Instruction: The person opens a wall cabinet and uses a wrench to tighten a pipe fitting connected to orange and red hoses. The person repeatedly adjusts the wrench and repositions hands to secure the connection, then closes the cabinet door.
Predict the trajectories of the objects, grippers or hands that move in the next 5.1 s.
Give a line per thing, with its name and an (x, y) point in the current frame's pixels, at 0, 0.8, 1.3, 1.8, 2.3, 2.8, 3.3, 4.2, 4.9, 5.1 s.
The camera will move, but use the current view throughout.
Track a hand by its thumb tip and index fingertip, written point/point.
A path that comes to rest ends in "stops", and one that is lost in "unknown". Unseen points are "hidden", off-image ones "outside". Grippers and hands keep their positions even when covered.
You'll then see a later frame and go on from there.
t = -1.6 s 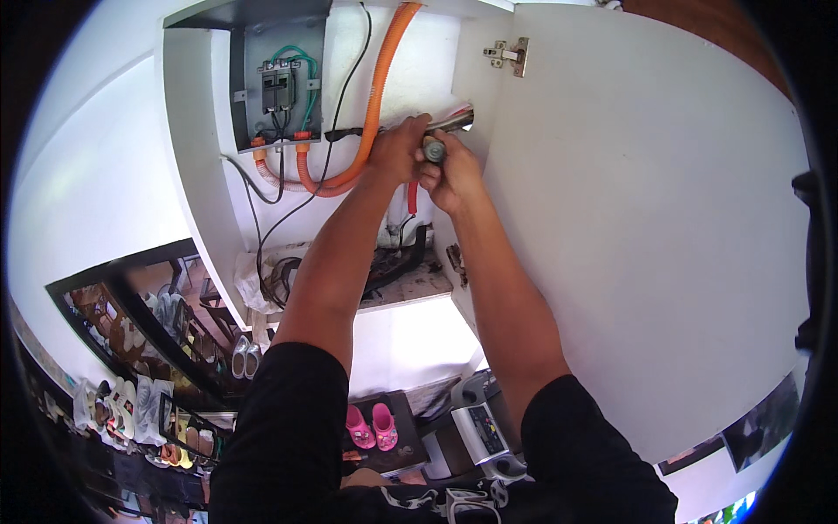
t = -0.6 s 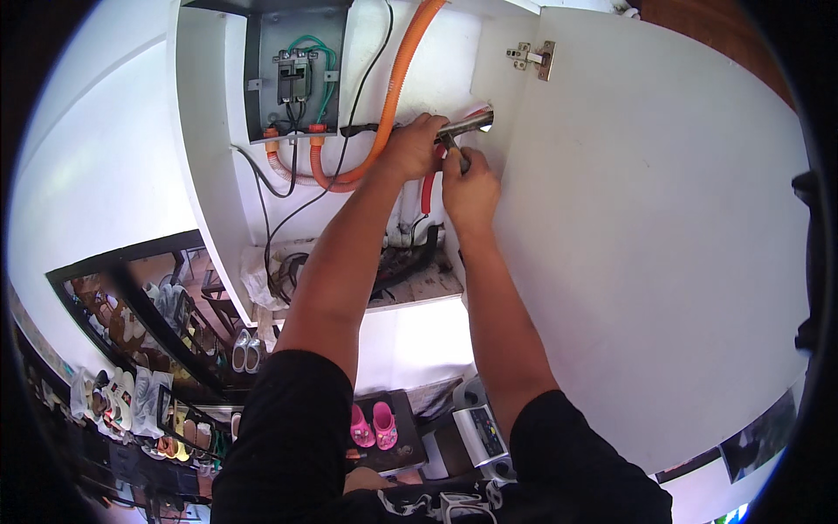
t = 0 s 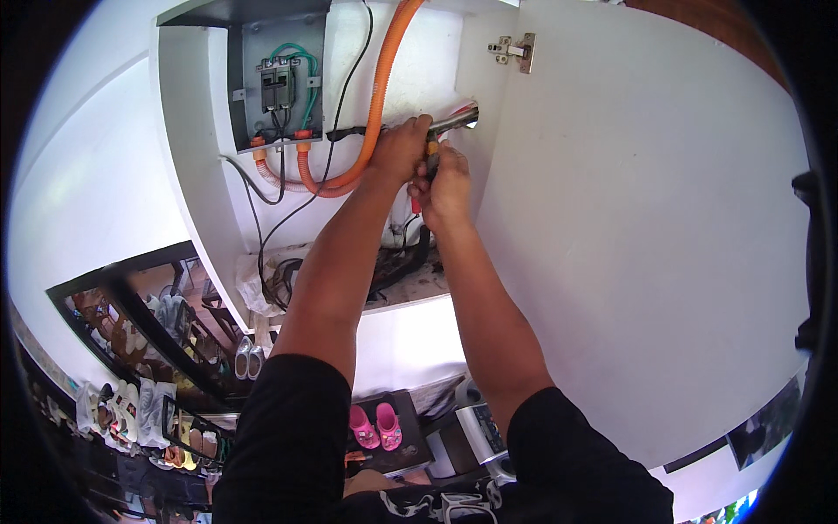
right hand: (448, 143)/(432, 150) (459, 165)/(445, 167) (451, 166)/(440, 169) (447, 167)/(435, 170) (460, 167)/(443, 168) (448, 165)/(431, 168) (460, 163)/(440, 166) (450, 161)/(434, 161) (443, 158)/(443, 159) (441, 161)/(446, 159)

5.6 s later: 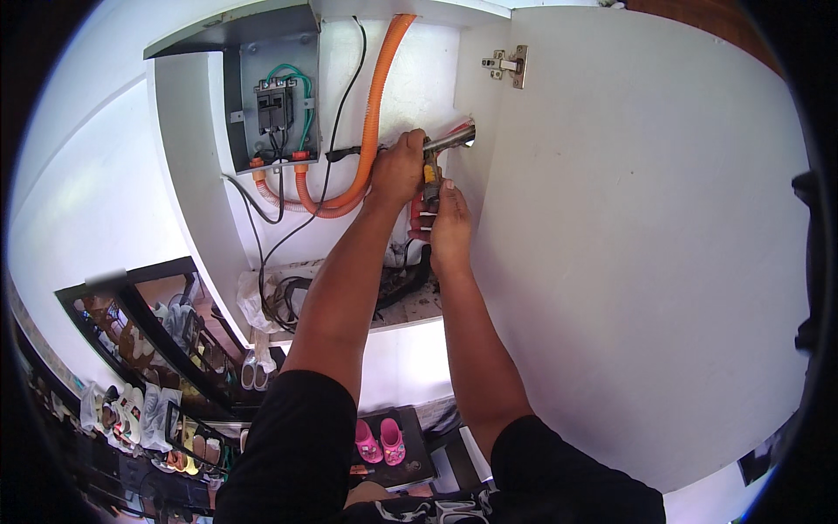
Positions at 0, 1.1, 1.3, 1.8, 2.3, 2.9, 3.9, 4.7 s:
thin black wire: hidden hidden hidden hidden hidden (407, 268) (466, 250) (426, 289)
left hand: (429, 157)/(417, 141) (441, 171)/(420, 142) (438, 171)/(420, 144) (431, 163)/(422, 137) (423, 170)/(422, 134) (416, 173)/(421, 135) (417, 175)/(417, 130) (423, 176)/(419, 131)
right hand: (419, 195)/(444, 179) (439, 186)/(426, 198) (444, 185)/(429, 197) (444, 183)/(432, 186) (448, 179)/(437, 179) (423, 239)/(417, 244) (456, 248)/(442, 255) (429, 249)/(435, 242)

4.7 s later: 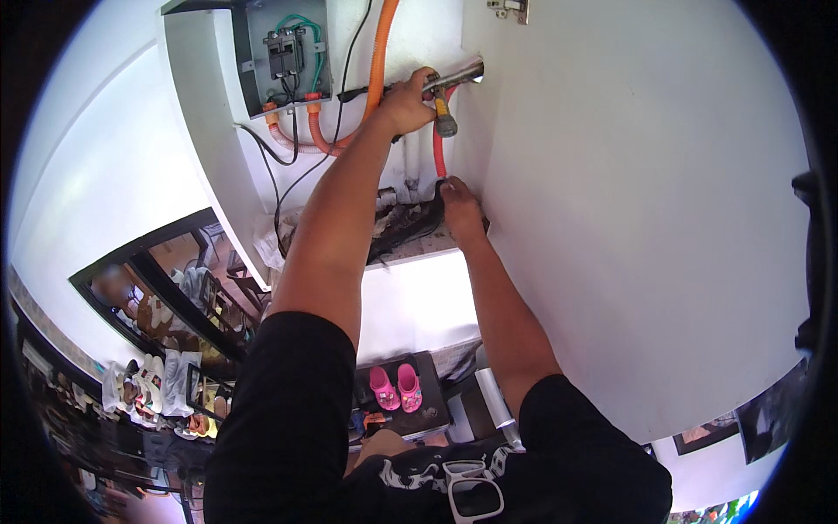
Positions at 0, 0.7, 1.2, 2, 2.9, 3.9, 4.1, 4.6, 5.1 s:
yellow pipe tool with gray knob: (441, 109) (443, 106) (442, 108) (440, 75) (452, 116) (445, 117) (448, 114) (425, 66) (435, 77)
thin black wire: (441, 222) (410, 254) (410, 254) (410, 254) hidden hidden hidden hidden hidden
right hand: (442, 184)/(449, 178) (443, 104)/(438, 129) (427, 118)/(445, 104) (404, 45)/(425, 45) (455, 136)/(462, 124) (432, 131)/(437, 132) (440, 132)/(443, 127) (404, 53)/(427, 48) (401, 46)/(425, 48)

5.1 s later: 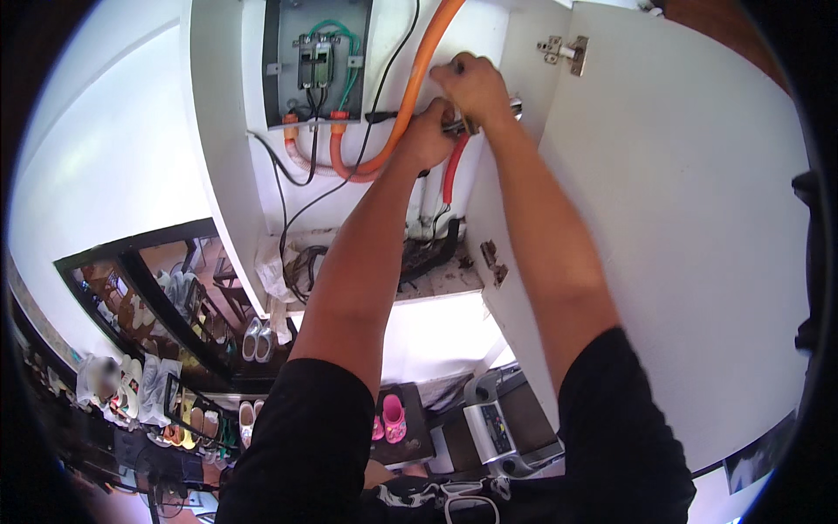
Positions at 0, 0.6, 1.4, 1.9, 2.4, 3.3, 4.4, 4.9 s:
yellow pipe tool with gray knob: (466, 111) (475, 152) (472, 152) (470, 138) (466, 111) (473, 147) (471, 149) (461, 107)
left hand: (458, 135)/(449, 115) (476, 146)/(451, 122) (452, 136)/(451, 123) (451, 140)/(454, 121) (452, 141)/(455, 118) (471, 145)/(451, 124) (455, 144)/(451, 128) (461, 146)/(462, 128)
right hand: (437, 74)/(460, 79) (473, 165)/(486, 151) (461, 166)/(473, 165) (452, 160)/(477, 125) (441, 78)/(462, 78) (471, 166)/(487, 150) (456, 167)/(457, 166) (447, 107)/(470, 89)

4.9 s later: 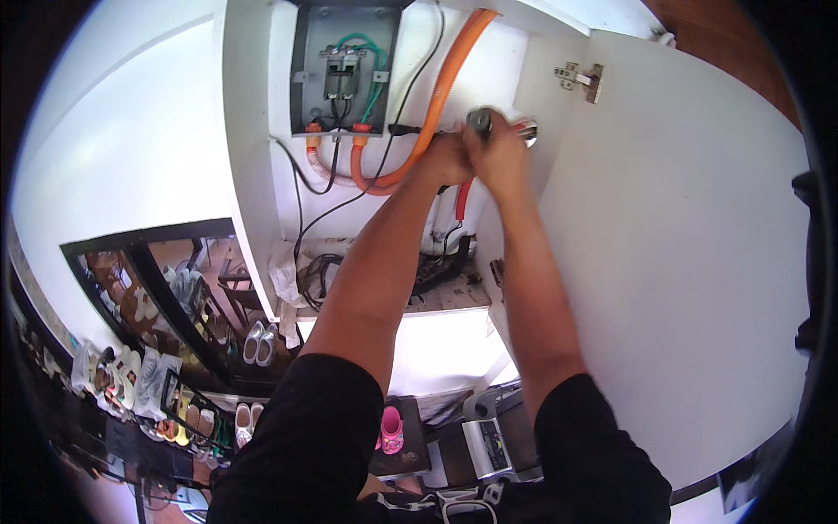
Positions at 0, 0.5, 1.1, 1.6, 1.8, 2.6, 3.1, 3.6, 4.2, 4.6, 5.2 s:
yellow pipe tool with gray knob: (479, 127) (485, 131) (490, 171) (481, 147) (484, 162) (489, 167) (483, 131) (485, 120) (485, 153) (489, 167) (485, 169)
right hand: (466, 127)/(488, 110) (463, 91)/(485, 86) (493, 197)/(496, 181) (475, 169)/(495, 156) (474, 173)/(497, 166) (483, 179)/(483, 184) (460, 98)/(482, 98) (462, 110)/(485, 116) (487, 165)/(502, 155) (480, 175)/(499, 172) (477, 178)/(475, 181)

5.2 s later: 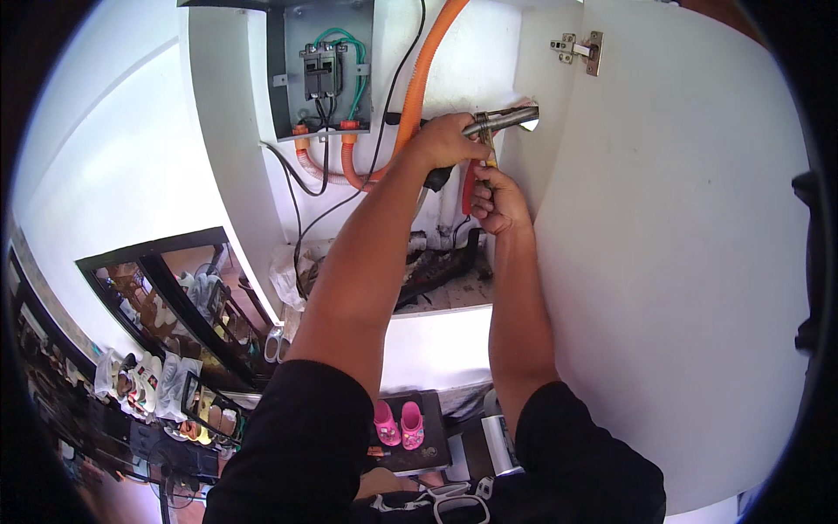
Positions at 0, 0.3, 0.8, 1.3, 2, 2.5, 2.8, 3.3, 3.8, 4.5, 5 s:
yellow pipe tool with gray knob: (488, 157) (494, 158) (490, 114) (491, 154) (489, 147) (489, 159) (486, 152) (485, 116) (488, 142) (492, 148) (493, 160)
left hand: (489, 157)/(479, 139) (480, 151)/(474, 137) (479, 154)/(479, 128) (483, 152)/(478, 135) (475, 150)/(471, 134) (474, 152)/(469, 138) (473, 151)/(471, 138) (480, 149)/(477, 130) (485, 149)/(480, 133) stops
right hand: (481, 167)/(479, 171) (484, 166)/(491, 153) (456, 72)/(483, 78) (488, 162)/(503, 161) (483, 158)/(499, 150) (475, 170)/(478, 169) (468, 164)/(491, 144) (453, 87)/(475, 86) (471, 135)/(491, 127) (493, 158)/(499, 153) (508, 174)/(487, 175)

